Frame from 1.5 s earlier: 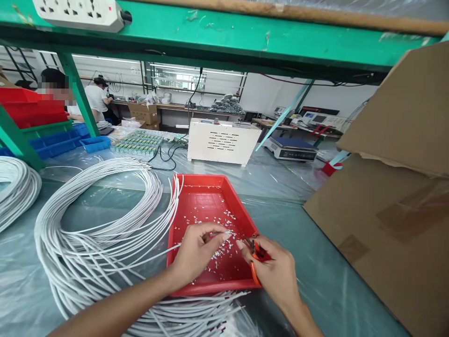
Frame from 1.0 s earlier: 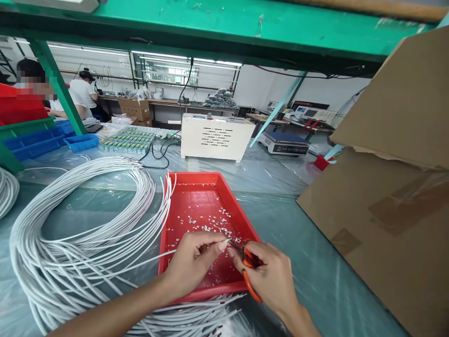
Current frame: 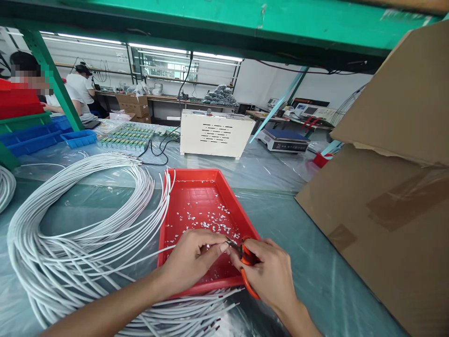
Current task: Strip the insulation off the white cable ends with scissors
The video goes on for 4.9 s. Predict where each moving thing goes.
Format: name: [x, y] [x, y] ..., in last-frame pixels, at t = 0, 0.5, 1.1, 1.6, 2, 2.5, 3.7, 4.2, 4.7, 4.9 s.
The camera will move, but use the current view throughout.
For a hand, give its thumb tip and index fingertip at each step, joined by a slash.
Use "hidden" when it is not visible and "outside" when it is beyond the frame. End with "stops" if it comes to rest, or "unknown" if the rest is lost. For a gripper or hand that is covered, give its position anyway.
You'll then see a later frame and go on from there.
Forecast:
orange-handled scissors: [245, 260] [244, 262] [241, 263] [243, 263] [252, 262] [240, 270] [254, 248] [251, 247] [248, 251] [247, 251]
white cable: [166, 249] [160, 254] [162, 253] [159, 260] [161, 258] [164, 251] [160, 256] hidden hidden hidden
left hand: [228, 243]/[235, 261] [225, 246]/[229, 254] [217, 249]/[223, 254] [226, 242]/[229, 258] [223, 245]/[228, 253] [221, 251]/[222, 260] [230, 244]/[231, 254] outside unknown
right hand: [233, 249]/[251, 267] [230, 251]/[252, 271] [227, 251]/[249, 273] [228, 251]/[251, 270] [244, 258]/[234, 248] [246, 261]/[235, 268] [245, 238]/[246, 246] [239, 237]/[254, 257] [235, 242]/[247, 258] [234, 242]/[250, 261]

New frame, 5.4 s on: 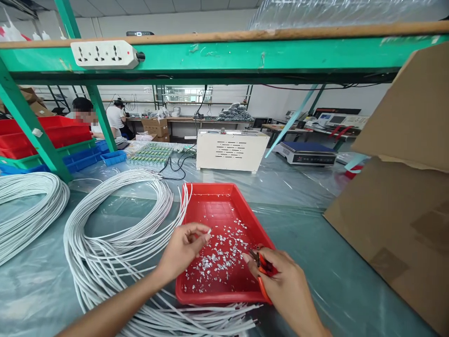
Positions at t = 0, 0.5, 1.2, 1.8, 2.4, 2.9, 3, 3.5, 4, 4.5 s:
orange-handled scissors: [262, 268] [245, 285] [240, 289] [238, 289] [239, 290] [250, 287] [248, 285] [250, 285] [249, 282] [247, 282]
white cable: [154, 268] [157, 272] [158, 273] [159, 271] [159, 272] [159, 280] [160, 279] [163, 277] [166, 276] [161, 277]
left hand: [210, 233]/[211, 232] [219, 261]/[221, 268] [219, 267]/[221, 277] [212, 271]/[219, 280] [213, 270]/[220, 282] [220, 271]/[220, 279] [220, 272]/[222, 280] [221, 275]/[222, 284] [224, 277]/[228, 286] [219, 270]/[226, 275]
right hand: [247, 257]/[256, 269] [231, 272]/[252, 292] [232, 275]/[246, 294] [233, 278]/[245, 297] [227, 279]/[243, 296] [225, 277]/[224, 277] [224, 278]/[222, 274] [223, 277]/[224, 276] [224, 276]/[229, 279] [221, 275]/[223, 273]

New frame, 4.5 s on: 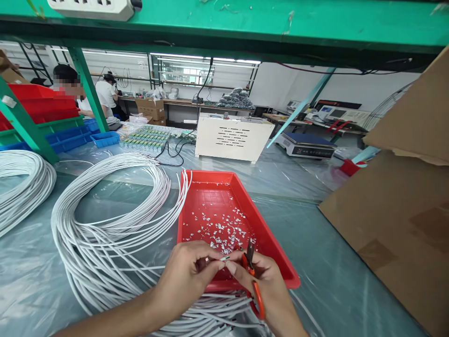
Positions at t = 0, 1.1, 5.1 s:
orange-handled scissors: [251, 274] [236, 295] hidden
white cable: [159, 268] [173, 249] [166, 222]
left hand: [221, 261]/[228, 266] [212, 262]/[219, 276] [196, 250]/[198, 231]
right hand: [224, 266]/[225, 263] [224, 282]/[214, 282] unknown

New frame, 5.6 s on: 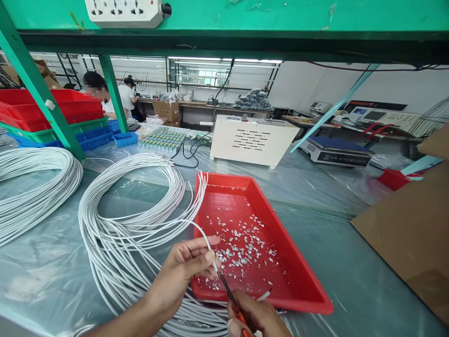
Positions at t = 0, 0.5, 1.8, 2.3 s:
orange-handled scissors: hidden hidden [248, 308] [279, 307]
white cable: [191, 223] [186, 234] [183, 255] [190, 238]
left hand: [217, 252]/[219, 238] [226, 267]/[223, 262] [232, 280]/[226, 281] [230, 262]/[225, 262]

